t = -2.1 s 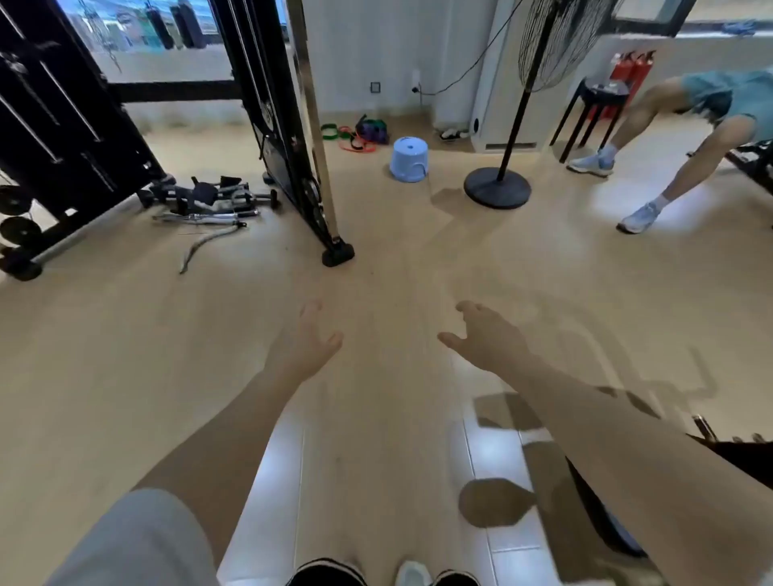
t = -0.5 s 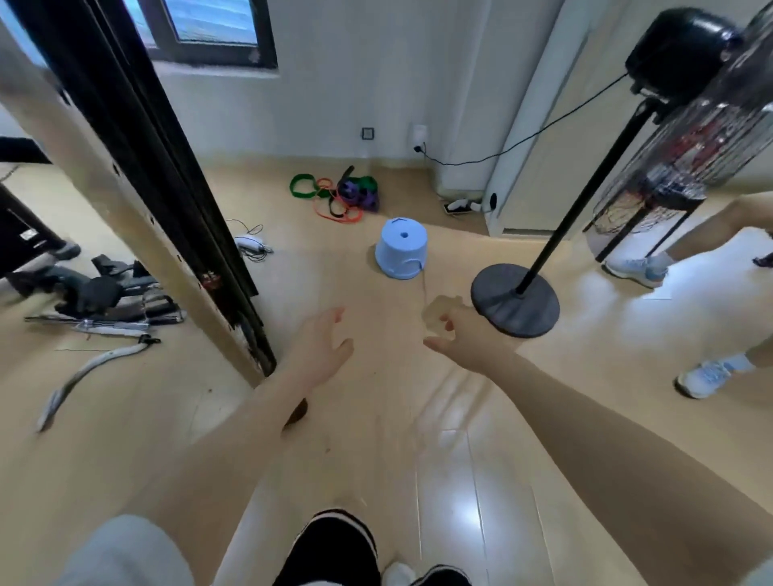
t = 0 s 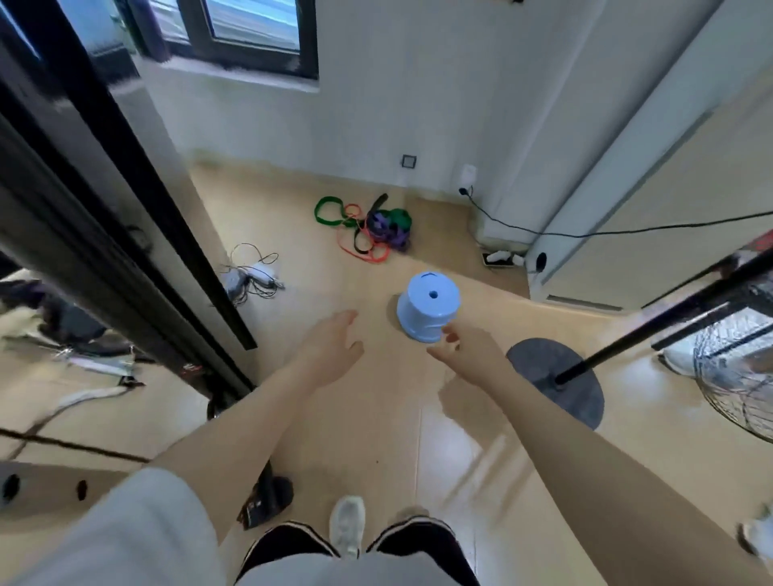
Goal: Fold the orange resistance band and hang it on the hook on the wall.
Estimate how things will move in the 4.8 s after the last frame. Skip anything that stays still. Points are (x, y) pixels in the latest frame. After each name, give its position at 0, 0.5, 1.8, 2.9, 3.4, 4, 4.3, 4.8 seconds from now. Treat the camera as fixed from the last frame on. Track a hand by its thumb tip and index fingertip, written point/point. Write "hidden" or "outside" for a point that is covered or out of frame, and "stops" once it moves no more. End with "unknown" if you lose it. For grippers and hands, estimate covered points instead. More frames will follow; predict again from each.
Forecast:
orange resistance band: (359, 239) (359, 239) (359, 239) (352, 218) (348, 198) (365, 195) (360, 184) (354, 190)
left hand: (359, 340)/(353, 308) (356, 199)/(351, 184) (329, 152)/(328, 149) (348, 198)/(348, 196) (343, 179)/(343, 176) (354, 177)/(356, 179) (356, 171)/(360, 169) (341, 162)/(344, 161)
right hand: (429, 350)/(442, 335) (405, 194)/(413, 190) (355, 163)/(359, 165) (354, 204)/(353, 202) (346, 194)/(352, 190) (357, 172)/(354, 174) (350, 157)/(349, 159) (354, 189)/(351, 189)

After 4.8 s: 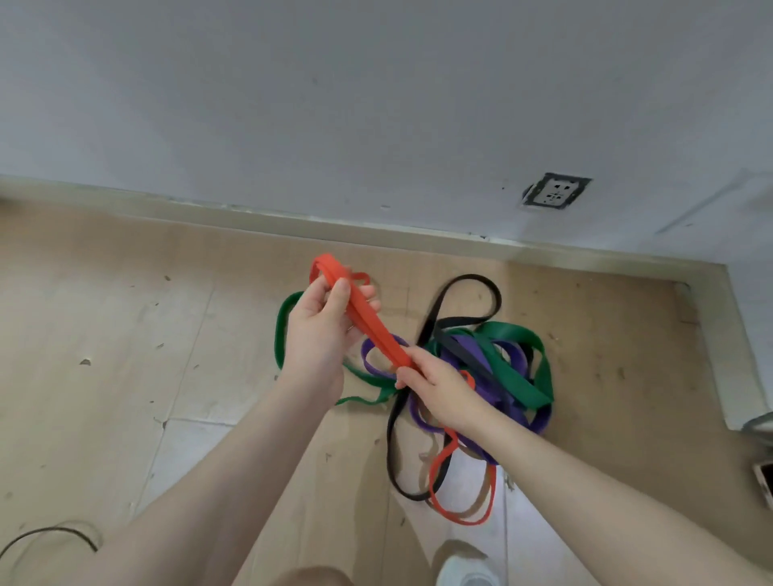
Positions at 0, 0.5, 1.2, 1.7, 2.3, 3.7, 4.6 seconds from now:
orange resistance band: (396, 356) (390, 354) (404, 342) (385, 361) (385, 379) (371, 396) (384, 439)
purple resistance band: (477, 377) (477, 377) (443, 377) (468, 376) (475, 370) (439, 408) (430, 397)
left hand: (341, 278)/(355, 269) (373, 313)/(364, 293) (352, 264)/(361, 266) (348, 341)/(350, 346) (448, 359)/(415, 342) (381, 443)/(382, 449) (399, 373)/(393, 359)
right hand: (396, 367)/(386, 368) (338, 293)/(343, 292) (430, 352)/(428, 292) (477, 355)/(476, 335) (487, 354)/(483, 320) (439, 429)/(405, 418) (444, 402)/(447, 399)

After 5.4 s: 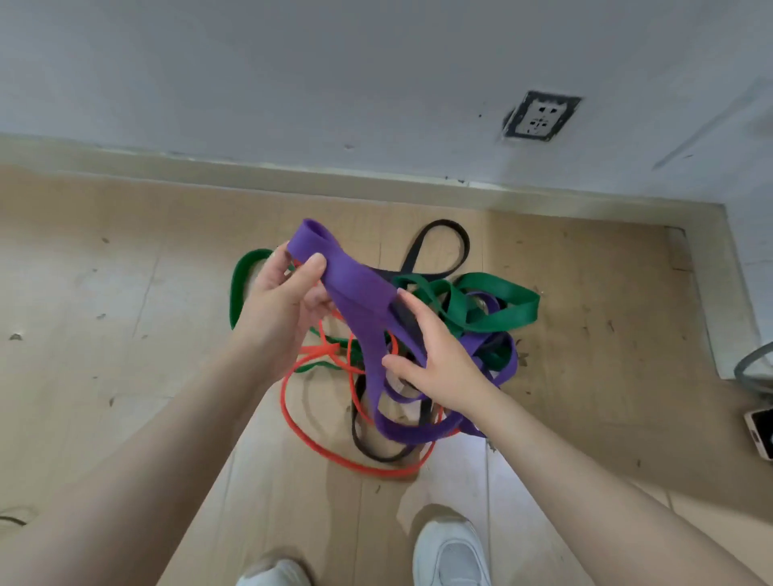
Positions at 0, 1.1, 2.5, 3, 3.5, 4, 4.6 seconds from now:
black resistance band: (405, 326) (405, 326) (405, 326) (388, 348) (431, 306) hidden hidden
purple resistance band: (374, 320) (365, 266) (362, 295) (341, 308) (351, 303) (329, 273) (396, 263)
left hand: (324, 257)/(330, 244) (349, 247)/(361, 223) (291, 248)/(305, 248) (345, 345)/(350, 342) (347, 316)/(325, 285) (258, 183)/(231, 116) outside
right hand: (380, 356)/(389, 289) (342, 157)/(324, 151) (457, 355)/(438, 310) (411, 350)/(406, 355) (450, 264)/(442, 249) outside unknown

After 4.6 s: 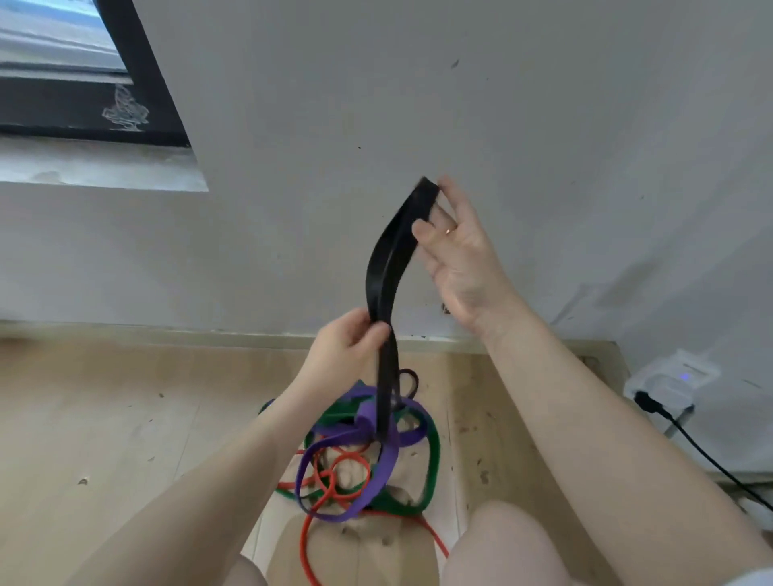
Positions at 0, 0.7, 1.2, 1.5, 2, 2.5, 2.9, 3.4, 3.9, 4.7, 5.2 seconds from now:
black resistance band: (386, 314) (393, 332) (363, 340) (351, 399) (288, 394) (271, 412) (269, 423) (290, 428) (297, 432) (324, 452) (313, 442)
purple resistance band: (360, 435) (360, 435) (360, 435) (360, 435) (360, 435) (323, 433) (382, 454) (351, 480) stops
green resistance band: (393, 465) (393, 465) (393, 465) (393, 465) (393, 465) (393, 465) (393, 465) (353, 485) (364, 478) (396, 488) (406, 480)
left hand: (384, 323)/(391, 315) (335, 293)/(352, 293) (381, 367)/(381, 362) (331, 364)/(334, 366) (240, 388)/(240, 383) (245, 412)/(237, 401) (241, 414)/(232, 400) (273, 387)/(270, 368) (256, 377)/(254, 360) (312, 459)/(300, 438) (316, 442)/(311, 446)
right hand: (400, 222)/(429, 184) (400, 296)/(393, 303) (387, 260)/(377, 271) (383, 421)/(374, 409) (361, 432)/(365, 409) (361, 436)/(360, 431) (438, 454)/(438, 473) (373, 454)/(378, 422) (369, 446)/(363, 422) (421, 469)/(415, 439) (364, 487)/(371, 457)

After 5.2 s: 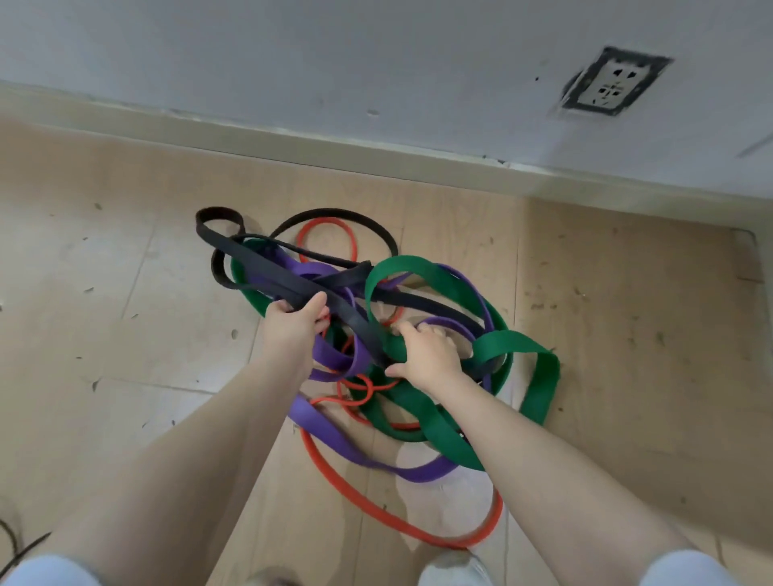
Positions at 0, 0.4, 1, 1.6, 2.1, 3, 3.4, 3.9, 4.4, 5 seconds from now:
black resistance band: (314, 290) (314, 294) (341, 292) (349, 326) (329, 324) (415, 267) (408, 235) (407, 215) (484, 229) (467, 229)
green resistance band: (453, 362) (469, 365) (490, 388) (488, 400) (471, 391) (479, 399) stops
left hand: (321, 294)/(313, 298) (283, 285)/(286, 288) (329, 297)/(332, 282) (425, 401)/(405, 380) (357, 354)/(356, 361) (447, 305)/(450, 235) (411, 256)/(415, 228) (526, 206)/(536, 186) (472, 243)/(470, 234) (469, 230)/(475, 196)
right hand: (387, 363)/(401, 326) (510, 317)/(521, 303) (468, 391)/(457, 349) (483, 377)/(501, 327) (489, 372)/(488, 338) (510, 212)/(542, 160) (636, 185)/(693, 160) (554, 204)/(556, 160) (654, 213)/(641, 190) (473, 232)/(464, 213)

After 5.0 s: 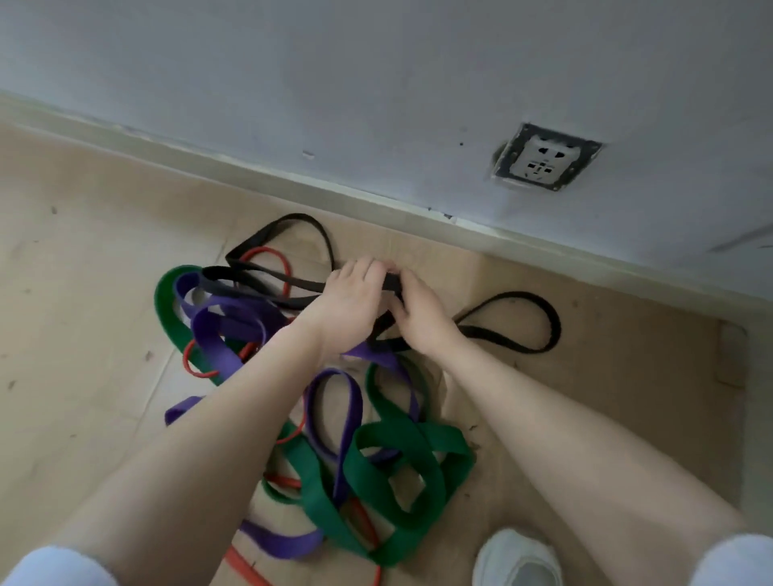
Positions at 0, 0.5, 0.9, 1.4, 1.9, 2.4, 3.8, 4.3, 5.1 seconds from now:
black resistance band: (380, 290) (403, 305) (460, 266) (430, 273) (424, 308) (409, 326) (309, 344) (325, 321) (200, 249)
purple resistance band: (302, 393) (302, 393) (302, 393) (302, 393) (302, 393) (282, 378) (237, 485) stops
left hand: (375, 294)/(391, 258) (365, 302)/(368, 290) (422, 249)/(447, 215) (362, 205)/(372, 178) (368, 353)/(399, 306) (322, 358)/(323, 318) (263, 310)/(255, 292) (315, 295)/(320, 287) (21, 163)/(28, 148)
right hand: (384, 295)/(383, 271) (531, 334)/(517, 313) (484, 304)/(482, 276) (455, 308)/(453, 261) (545, 390)/(528, 357) (422, 373)/(414, 350) (326, 328)/(334, 311) (332, 282)/(345, 270) (246, 267)/(246, 252)

